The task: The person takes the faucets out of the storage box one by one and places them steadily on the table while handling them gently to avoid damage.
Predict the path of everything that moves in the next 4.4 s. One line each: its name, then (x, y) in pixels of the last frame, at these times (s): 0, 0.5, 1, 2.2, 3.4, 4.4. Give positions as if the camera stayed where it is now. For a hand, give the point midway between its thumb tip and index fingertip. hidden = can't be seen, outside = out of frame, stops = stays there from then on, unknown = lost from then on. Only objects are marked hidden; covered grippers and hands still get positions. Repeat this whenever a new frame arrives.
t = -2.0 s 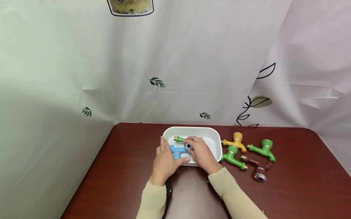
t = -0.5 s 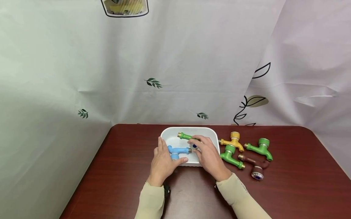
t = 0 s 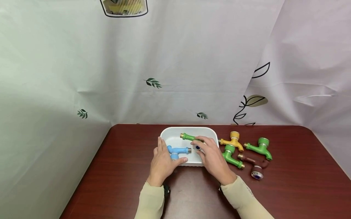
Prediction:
green plastic faucet: (194, 139) (199, 140) (204, 142) (221, 153) (231, 166) (229, 172)
right hand: (192, 150) (197, 152) (203, 155) (222, 167) (235, 184) (232, 189)

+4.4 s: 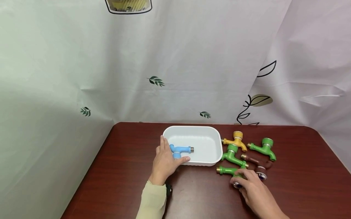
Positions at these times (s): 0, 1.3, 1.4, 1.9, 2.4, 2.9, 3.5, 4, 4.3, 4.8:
right hand: (235, 189) (232, 193) (232, 192) (229, 187) (224, 177) (221, 170) (212, 163) (205, 157) (202, 155) (196, 151)

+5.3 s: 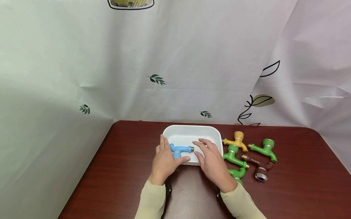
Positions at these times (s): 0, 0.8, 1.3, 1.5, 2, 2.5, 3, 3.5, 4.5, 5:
light blue plastic faucet: (178, 150) (178, 150) (178, 150) (178, 150) (178, 150) (178, 149) (180, 149) (182, 149) (183, 148) (185, 145)
right hand: (192, 150) (188, 150) (186, 150) (187, 151) (186, 154) (185, 154) (186, 155) (188, 157) (190, 154) (191, 152)

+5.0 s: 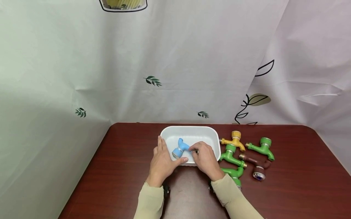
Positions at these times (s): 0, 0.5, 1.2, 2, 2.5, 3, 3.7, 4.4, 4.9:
light blue plastic faucet: (182, 146) (183, 143) (184, 142) (186, 139) (189, 136) (192, 136) (195, 137) (203, 141) (209, 144)
right hand: (189, 152) (189, 150) (191, 150) (193, 146) (194, 147) (198, 147) (201, 149) (210, 155) (217, 159)

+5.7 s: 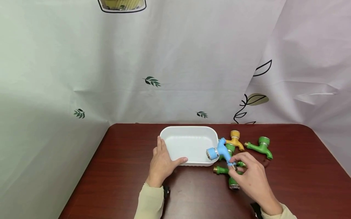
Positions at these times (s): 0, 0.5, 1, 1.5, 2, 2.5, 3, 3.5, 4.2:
light blue plastic faucet: (221, 150) (234, 156) (244, 162) (251, 171) (254, 177) (256, 183) (255, 188) stops
right hand: (230, 167) (244, 174) (254, 182) (262, 192) (267, 198) (271, 204) (270, 209) (271, 208) (269, 204)

